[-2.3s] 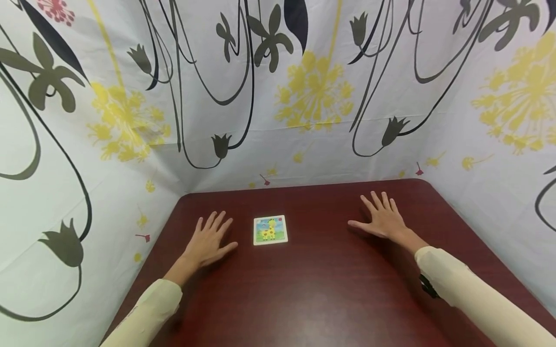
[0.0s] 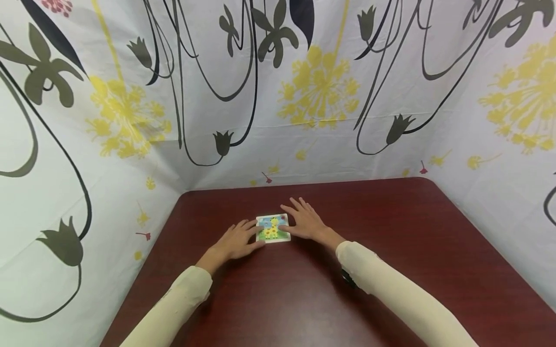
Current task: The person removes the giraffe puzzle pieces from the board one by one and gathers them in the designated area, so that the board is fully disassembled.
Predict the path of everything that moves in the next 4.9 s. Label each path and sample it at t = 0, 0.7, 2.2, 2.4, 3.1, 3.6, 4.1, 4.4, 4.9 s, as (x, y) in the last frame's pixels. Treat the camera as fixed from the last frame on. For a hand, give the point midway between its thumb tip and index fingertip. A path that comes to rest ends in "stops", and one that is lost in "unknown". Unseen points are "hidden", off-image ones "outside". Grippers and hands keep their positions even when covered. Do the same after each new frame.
light blue corner puzzle piece: (264, 222) (264, 222) (264, 222) (264, 220) (275, 213) (295, 208) (298, 210) stops
right hand: (285, 216) (275, 218) (270, 220) (271, 219) (281, 210) (302, 205) (307, 207) stops

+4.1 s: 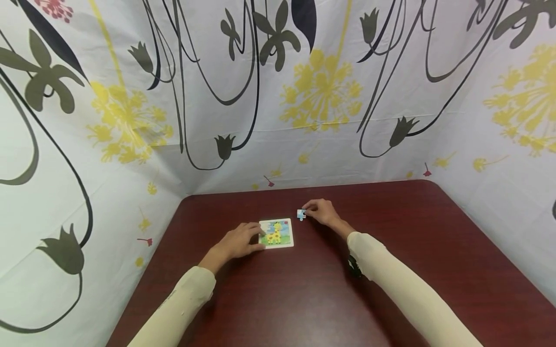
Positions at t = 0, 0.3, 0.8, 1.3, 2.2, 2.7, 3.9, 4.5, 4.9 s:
blue and yellow giraffe-head puzzle piece: (276, 227) (276, 227) (276, 227) (276, 227) (276, 227) (273, 227) (273, 225) (290, 216) (302, 212)
right hand: (310, 211) (309, 211) (309, 212) (296, 216) (279, 224) (276, 226) (281, 220) (296, 212) (309, 209)

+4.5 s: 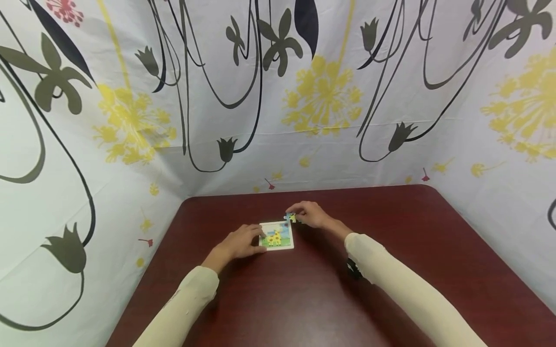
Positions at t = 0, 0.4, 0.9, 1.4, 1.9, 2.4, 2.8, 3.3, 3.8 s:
blue and yellow giraffe-head puzzle piece: (290, 218) (302, 214) (312, 215) (316, 216) stops
right hand: (296, 214) (309, 211) (319, 212) (322, 213) (322, 214) (319, 214) (307, 219) (297, 223) (288, 228)

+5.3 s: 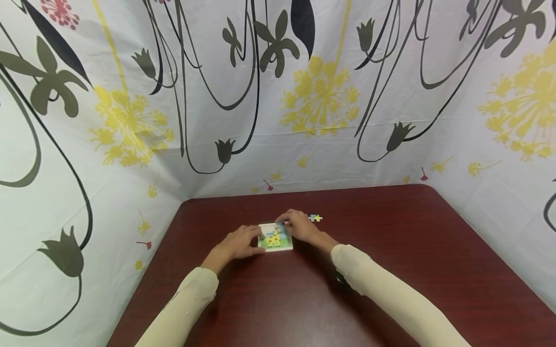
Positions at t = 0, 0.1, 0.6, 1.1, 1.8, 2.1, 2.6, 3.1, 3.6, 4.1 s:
blue corner puzzle piece with red mark: (283, 227) (283, 225) (293, 217) (316, 210) (329, 216) stops
right hand: (285, 224) (286, 222) (297, 213) (320, 206) (333, 211) (334, 213) (332, 212) (314, 215) (293, 223) (279, 230)

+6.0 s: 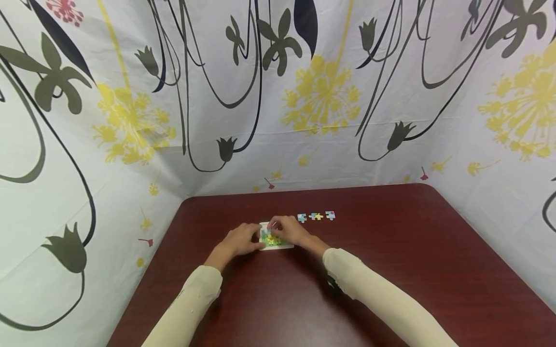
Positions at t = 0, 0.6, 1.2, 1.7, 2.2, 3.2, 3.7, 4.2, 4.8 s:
blue, green and yellow edge puzzle piece: (268, 234) (276, 229) (298, 223) (302, 226) (303, 228) hidden hidden hidden hidden
right hand: (275, 230) (284, 224) (307, 219) (311, 222) (312, 223) (286, 227) (280, 232) (281, 232) (279, 228)

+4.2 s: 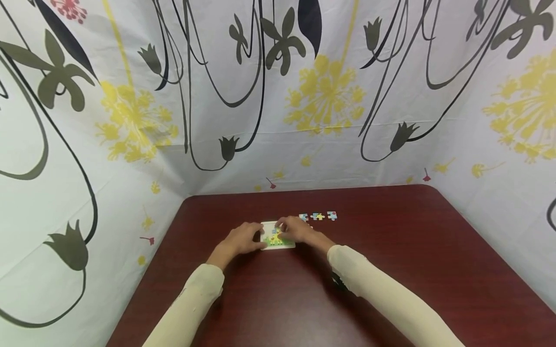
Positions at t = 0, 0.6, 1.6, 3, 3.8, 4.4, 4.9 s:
yellow giraffe-body puzzle piece: (278, 234) (277, 233) (296, 225) (319, 227) (319, 228) hidden hidden
right hand: (282, 233) (280, 228) (301, 219) (325, 220) (321, 220) (305, 225) (293, 230)

